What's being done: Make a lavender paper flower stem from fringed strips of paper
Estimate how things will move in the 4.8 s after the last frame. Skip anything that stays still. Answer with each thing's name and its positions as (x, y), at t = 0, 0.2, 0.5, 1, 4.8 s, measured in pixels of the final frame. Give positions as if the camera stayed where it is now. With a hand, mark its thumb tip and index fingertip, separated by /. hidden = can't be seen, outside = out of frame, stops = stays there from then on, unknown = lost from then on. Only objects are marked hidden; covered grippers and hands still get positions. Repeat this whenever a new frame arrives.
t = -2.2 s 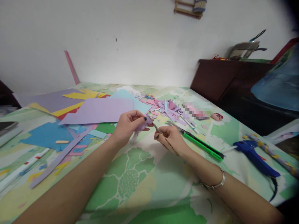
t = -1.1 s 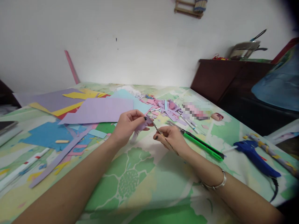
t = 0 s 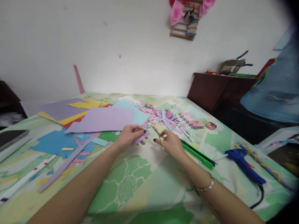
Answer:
gold-handled scissors: (160, 137) (159, 137) (158, 138) hidden (158, 143)
fringed lavender paper strip: (140, 138) (141, 145) (140, 147) (140, 151) (143, 147)
left hand: (147, 130)/(145, 132) (150, 139)/(148, 139) (151, 141)/(149, 139) (152, 145)/(149, 142) unknown
right hand: (155, 139)/(160, 137) (159, 141)/(159, 139) (161, 138)/(160, 139) (153, 142)/(150, 140) (165, 124)/(161, 124)

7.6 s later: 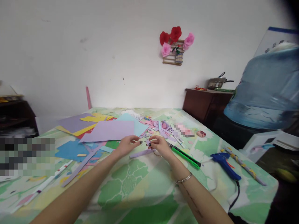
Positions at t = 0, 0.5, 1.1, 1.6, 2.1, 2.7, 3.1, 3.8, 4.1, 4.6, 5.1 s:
gold-handled scissors: (156, 152) (156, 152) (155, 146) (157, 146) (157, 146) (165, 142) (153, 140) (149, 148) stops
small lavender paper scrap: (148, 142) (145, 144) (144, 149) (142, 145) (142, 145) (144, 148) (140, 138) stops
left hand: (141, 141)/(140, 141) (145, 142)/(143, 143) (146, 149)/(144, 147) (145, 145)/(143, 143) (144, 145)/(142, 143) (147, 150)/(145, 148) (140, 138)/(139, 137) stops
right hand: (149, 145)/(150, 140) (150, 144)/(148, 143) (159, 148)/(159, 143) (160, 151)/(161, 143) (159, 152)/(163, 140) (166, 147)/(170, 136) (150, 142)/(149, 137) (144, 149)/(149, 151) stops

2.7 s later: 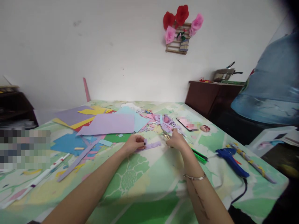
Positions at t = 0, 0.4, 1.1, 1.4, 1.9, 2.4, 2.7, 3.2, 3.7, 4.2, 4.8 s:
gold-handled scissors: (167, 136) (154, 134) (150, 142) stops
small lavender paper scrap: (145, 142) (141, 132) stops
left hand: (148, 145)/(146, 142) (141, 132)/(139, 131) stops
right hand: (168, 142)/(172, 131) (151, 136)/(151, 131) (145, 143)/(150, 146) stops

